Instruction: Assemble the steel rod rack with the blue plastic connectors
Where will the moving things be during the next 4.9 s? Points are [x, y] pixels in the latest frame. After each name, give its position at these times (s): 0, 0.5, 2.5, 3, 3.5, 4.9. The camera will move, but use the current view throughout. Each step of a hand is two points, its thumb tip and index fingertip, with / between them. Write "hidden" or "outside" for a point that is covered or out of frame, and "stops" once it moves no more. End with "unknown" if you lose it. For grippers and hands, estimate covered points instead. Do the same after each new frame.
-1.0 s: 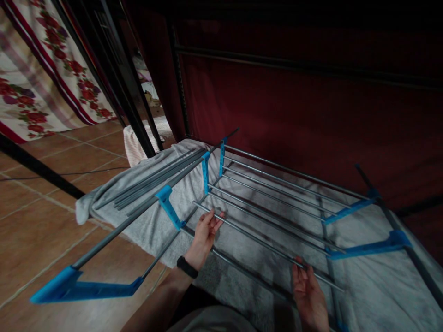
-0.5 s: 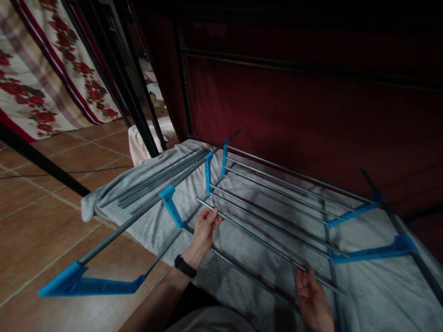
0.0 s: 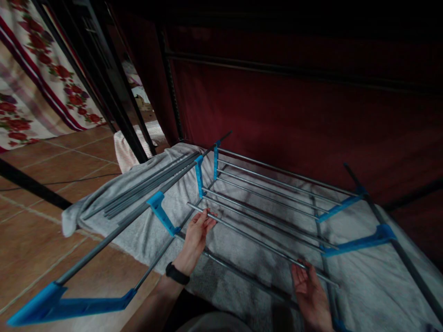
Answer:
steel rod: [258, 242] [245, 235] [245, 235] [246, 234] [244, 235] [256, 246]
left hand: [208, 211]/[208, 212] [204, 214]/[202, 215] [200, 222]/[203, 214] unknown
right hand: [311, 266]/[307, 266] [313, 263]/[312, 265] [361, 277]/[352, 267] [357, 276]/[350, 268] [345, 278]/[342, 277] [315, 278]/[315, 275]

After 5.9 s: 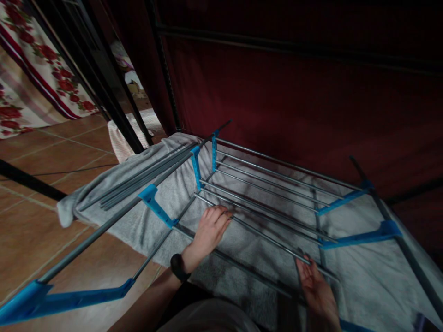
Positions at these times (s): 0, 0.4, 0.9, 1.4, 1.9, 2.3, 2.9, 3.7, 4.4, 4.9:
steel rod: [262, 233] [260, 236] [245, 229] [239, 226] [238, 218] [236, 216] [236, 214] [237, 213] [239, 211] [239, 209]
left hand: [229, 222]/[233, 218] [228, 224]/[236, 221] [226, 224]/[230, 221] [226, 229]/[228, 222] [224, 224]/[226, 217] [223, 221]/[227, 215] [227, 220]/[228, 213] [229, 218]/[231, 211] [230, 217]/[232, 209] [231, 214]/[231, 207]
right hand: [312, 263]/[310, 262] [313, 263]/[311, 262] [318, 258]/[315, 258] [325, 251]/[322, 253] [328, 242]/[326, 244] [327, 237]/[327, 241] [325, 234]/[326, 235] [327, 229]/[328, 235] stops

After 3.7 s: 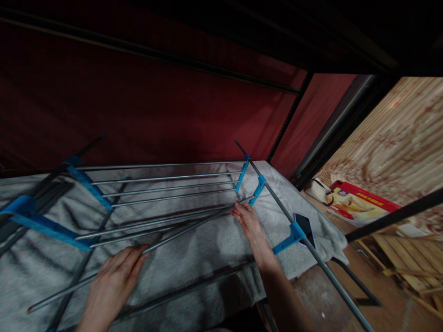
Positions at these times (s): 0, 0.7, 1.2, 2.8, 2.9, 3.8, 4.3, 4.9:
steel rod: [152, 248] [154, 244] [154, 241] [185, 228] [179, 228] [158, 248] [154, 252] [155, 255]
left hand: [144, 261]/[148, 249] [145, 259]/[149, 246] [145, 254]/[148, 243] [148, 245]/[153, 243] [146, 246]/[151, 244] [144, 259]/[152, 252] [143, 264]/[149, 252] [146, 265]/[152, 257]
right hand: [236, 204]/[240, 208] [236, 204]/[239, 206] [237, 203]/[241, 206] [228, 244]/[229, 242] [227, 244]/[228, 242] [233, 218]/[234, 216] [230, 214]/[233, 218] [243, 209]/[237, 214]

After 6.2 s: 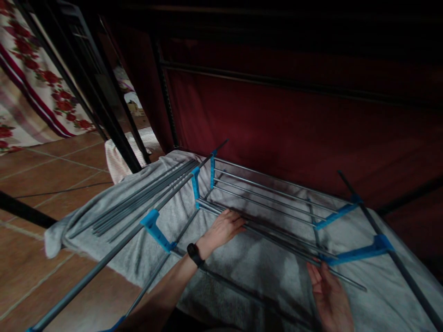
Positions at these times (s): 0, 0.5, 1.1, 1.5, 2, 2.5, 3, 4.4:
steel rod: [271, 240] [273, 236] [273, 234] [275, 235] [278, 231] [281, 229] [284, 231] [281, 229]
left hand: [245, 231]/[245, 225] [244, 221]/[244, 217] [243, 219]/[243, 214] [243, 218]/[242, 215] [213, 208]/[212, 204] [200, 192]/[198, 186] [201, 190]/[200, 189] [200, 192]/[200, 189]
right hand: [324, 265]/[320, 263] [320, 260]/[318, 259] [319, 258]/[319, 257] [321, 257]/[322, 257] [327, 254]/[327, 253] [322, 235]/[323, 248] [327, 239]/[326, 253] [323, 236]/[323, 250]

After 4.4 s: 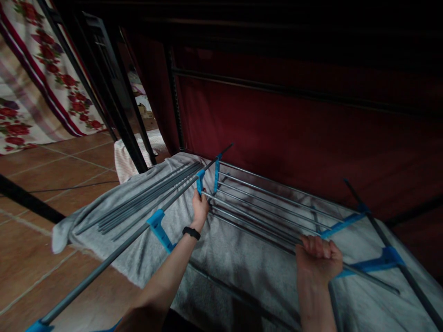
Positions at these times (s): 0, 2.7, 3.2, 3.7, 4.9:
steel rod: [285, 235] [254, 216] [250, 215] stops
left hand: [204, 194]/[204, 191] [359, 271]/[359, 268] [363, 274]/[351, 265] [360, 269]/[350, 264] [355, 265]/[350, 262]

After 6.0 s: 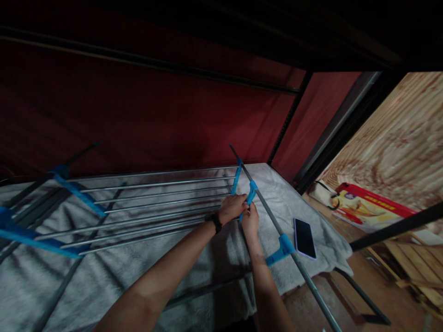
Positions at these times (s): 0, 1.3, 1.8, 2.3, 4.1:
steel rod: [149, 220] [151, 219] [176, 221] [177, 217] [169, 218]
left hand: [246, 206]/[245, 204] [229, 210]/[231, 200] [180, 221]/[173, 220] [180, 221]/[172, 222] [165, 224]/[161, 220]

